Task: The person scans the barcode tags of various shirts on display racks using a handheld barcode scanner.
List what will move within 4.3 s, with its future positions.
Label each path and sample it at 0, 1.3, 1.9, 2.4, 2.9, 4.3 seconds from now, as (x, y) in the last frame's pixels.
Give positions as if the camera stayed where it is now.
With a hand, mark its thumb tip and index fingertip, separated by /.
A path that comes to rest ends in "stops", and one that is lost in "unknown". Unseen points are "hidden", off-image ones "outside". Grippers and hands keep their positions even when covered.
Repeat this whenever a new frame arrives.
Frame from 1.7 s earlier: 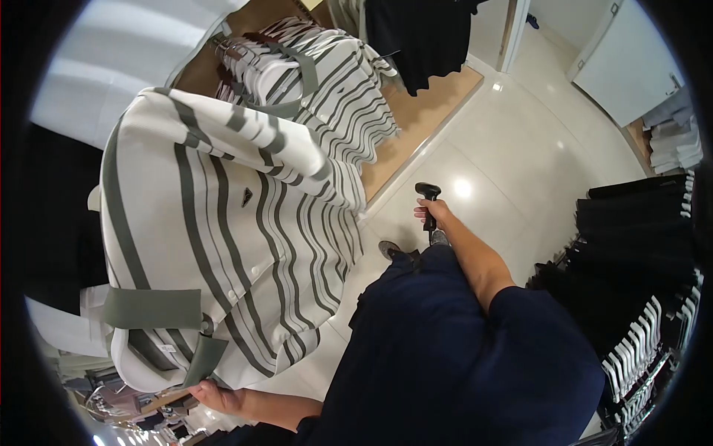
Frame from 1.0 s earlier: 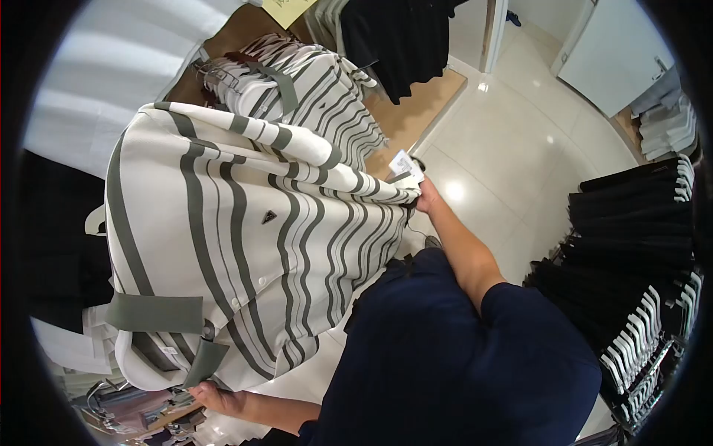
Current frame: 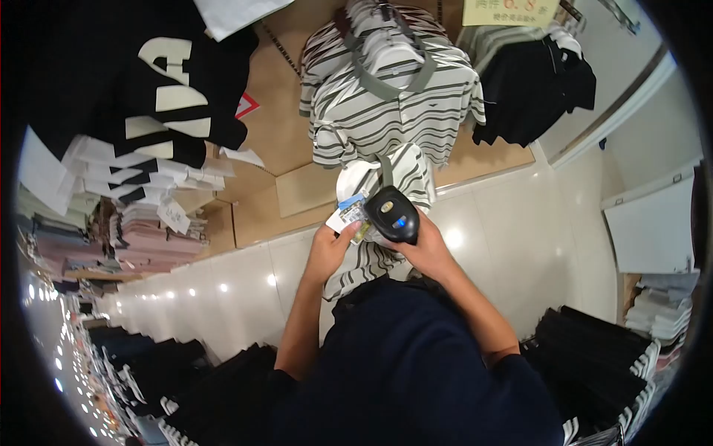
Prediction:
black handheld barcode scanner: (393, 215) (315, 80) (330, 75) (341, 98) (409, 159) (414, 234)
green-striped white polo shirt on hanger: (377, 217) (285, 174) (331, 116) (345, 83) hidden hidden
green-striped white polo shirt on hanger: hidden hidden hidden hidden (321, 76) (304, 244)
left hand: (355, 224)/(356, 211) (267, 177)/(264, 163) (313, 113)/(320, 98) (358, 51)/(359, 38) (330, 59)/(329, 42) (279, 263)/(273, 263)
right hand: (387, 235)/(394, 211) (320, 93)/(328, 73) (339, 95)/(346, 70) (343, 120)/(352, 98) (393, 174)/(396, 171) (404, 255)/(411, 257)

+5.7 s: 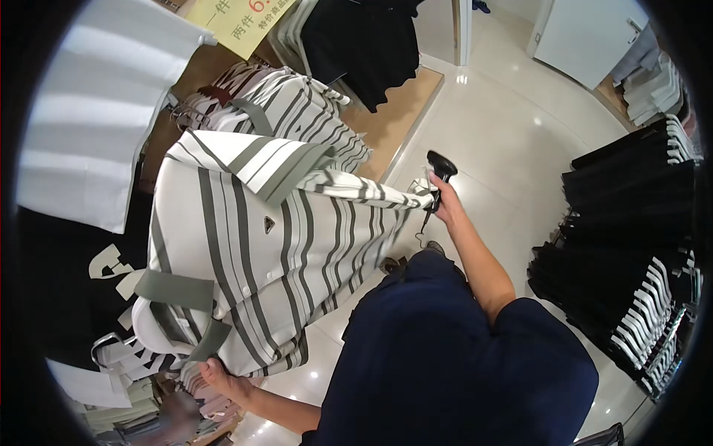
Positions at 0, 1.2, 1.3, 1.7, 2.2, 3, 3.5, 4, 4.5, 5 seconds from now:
black handheld barcode scanner: (440, 173) (313, 308) (313, 303) (327, 241) (399, 207) (469, 114) (300, 212) (298, 279) (220, 226) (211, 195)
green-striped white polo shirt on hanger: (267, 245) (285, 263) (288, 257) (269, 257) (270, 216) (313, 194) (294, 183) (279, 227) (266, 266) (236, 236)
left hand: (206, 360)/(201, 342) (295, 297)/(288, 287) (298, 296)/(291, 287) (267, 292)/(263, 285) (246, 282)/(241, 267) (223, 307)/(209, 288) (310, 244)/(300, 226) (286, 268)/(282, 256) (253, 281)/(250, 277) (232, 261)/(232, 260)
right hand: (430, 173)/(424, 174) (328, 321)/(316, 304) (328, 318)/(316, 299) (330, 261)/(338, 249) (388, 215)/(393, 216) (454, 115)/(452, 114) (298, 244)/(298, 225) (310, 300)/(296, 276) (231, 236)/(222, 218) (220, 202)/(214, 184)

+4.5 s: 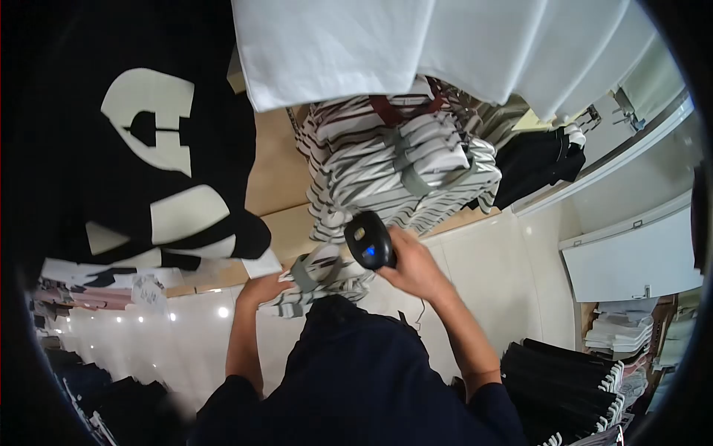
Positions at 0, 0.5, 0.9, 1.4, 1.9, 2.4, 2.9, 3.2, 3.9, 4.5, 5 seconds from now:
black handheld barcode scanner: (370, 241) (354, 176) (367, 229) (432, 291) (416, 263) (424, 267) (432, 278) (428, 289) (415, 367) (437, 388) (462, 385)
green-striped white polo shirt on hanger: (321, 281) (300, 215) (368, 168) hidden hidden hidden hidden hidden hidden hidden hidden
red-striped white polo shirt on hanger: hidden hidden hidden hidden hidden hidden hidden hidden (330, 317) (376, 375) (442, 386)
left hand: (294, 285)/(287, 273) (276, 237)/(270, 230) (373, 153)/(367, 143) (343, 180)/(346, 170) (388, 124)/(384, 108) (349, 120)/(350, 103) (379, 117)/(394, 103) (353, 155)/(364, 144) (305, 321)/(302, 309) (344, 384)/(343, 374) (361, 420)/(363, 409)
right hand: (379, 266)/(383, 238) (358, 195)/(371, 172) (372, 260)/(384, 233) (417, 303)/(424, 297) (407, 279)/(413, 269) (412, 282)/(419, 274) (419, 290)/(429, 281) (416, 302)/(427, 291) (409, 381)/(417, 363) (422, 398)/(423, 395) (457, 382)/(453, 382)

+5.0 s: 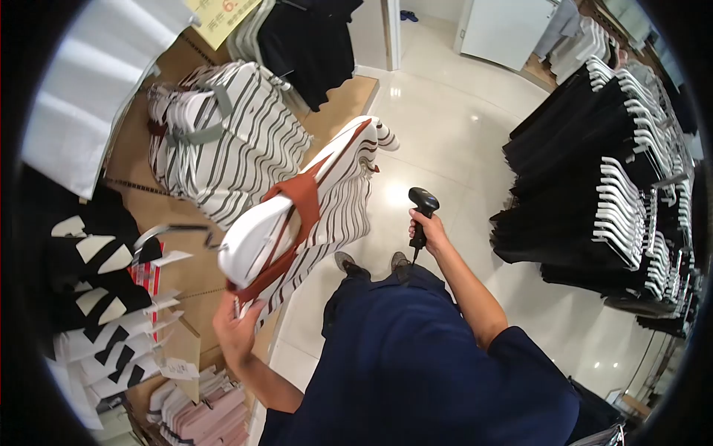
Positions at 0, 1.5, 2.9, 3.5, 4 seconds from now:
black handheld barcode scanner: (422, 209) (319, 249) (334, 244) (365, 209) (336, 249)
red-striped white polo shirt on hanger: (312, 217) (337, 202) (311, 223) (317, 248) (323, 216)
left hand: (261, 304)/(249, 290) (309, 251)/(311, 241) (321, 257)/(319, 246) (324, 246)/(330, 249) (331, 253)/(335, 246)
right hand: (411, 211)/(412, 215) (336, 270)/(328, 254) (338, 275)/(325, 249) (352, 244)/(347, 224) (342, 276)/(332, 260)

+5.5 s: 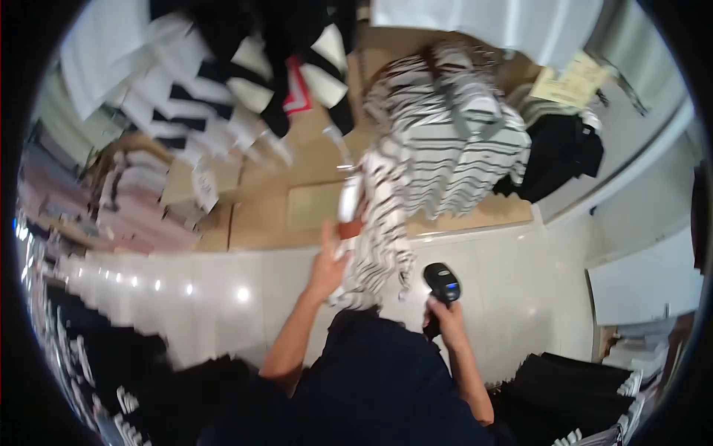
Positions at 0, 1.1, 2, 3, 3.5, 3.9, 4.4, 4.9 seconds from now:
black handheld barcode scanner: (441, 288) (483, 234) (489, 245) (477, 254) (478, 286) (482, 336) (488, 351) (470, 356)
red-striped white polo shirt on hanger: (373, 229) (357, 134) (428, 85) hidden hidden hidden hidden hidden
red-striped white polo shirt on hanger: hidden hidden hidden (358, 153) (363, 252) (458, 266) (557, 272) (554, 237)
left hand: (358, 250)/(341, 219) (366, 118)/(371, 112) (426, 84)/(427, 80) (370, 145)/(371, 135) (346, 247)/(347, 236) (390, 257)/(403, 230) (523, 234)/(530, 185) (525, 89)/(520, 41)
right hand: (430, 300)/(429, 304) (475, 232)/(472, 238) (481, 239)/(476, 247) (468, 249)/(464, 256) (467, 292)/(462, 298) (468, 336)/(467, 328) (480, 348)/(477, 343) (477, 352)/(463, 348)

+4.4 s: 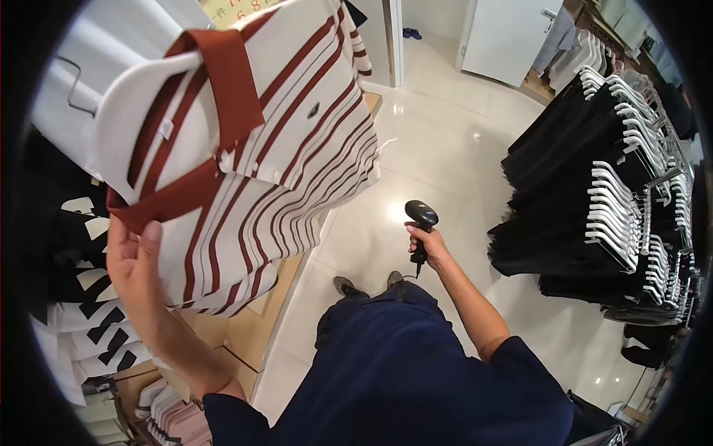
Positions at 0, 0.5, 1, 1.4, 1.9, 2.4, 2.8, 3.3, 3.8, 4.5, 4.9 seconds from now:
black handheld barcode scanner: (421, 221) (433, 233) (408, 155) (375, 189) (356, 237) (410, 186) (392, 184) (348, 198) (357, 227) (349, 216) (344, 222)
red-striped white polo shirt on hanger: (262, 156) (248, 138) (235, 142) (224, 165) (219, 196) (213, 223) (239, 229) (310, 266) (330, 226) (326, 273) (331, 264)
left hand: (148, 222)/(141, 190) (69, 220)/(66, 188) (83, 220)/(83, 190) (94, 247)/(88, 221) (94, 294)/(84, 268) (118, 316)/(105, 292) (155, 293)/(143, 269) (295, 257)/(294, 245) (319, 250)/(325, 254) (326, 264)/(328, 260) (320, 257)/(322, 249)
right hand: (410, 228)/(408, 226) (430, 226)/(422, 235) (397, 156)/(383, 159) (362, 201)/(354, 202) (351, 196)/(333, 204) (418, 181)/(398, 172) (383, 186)/(378, 183) (329, 226)/(333, 214) (345, 249)/(344, 241) (327, 245)/(334, 237) (333, 248)/(336, 239)

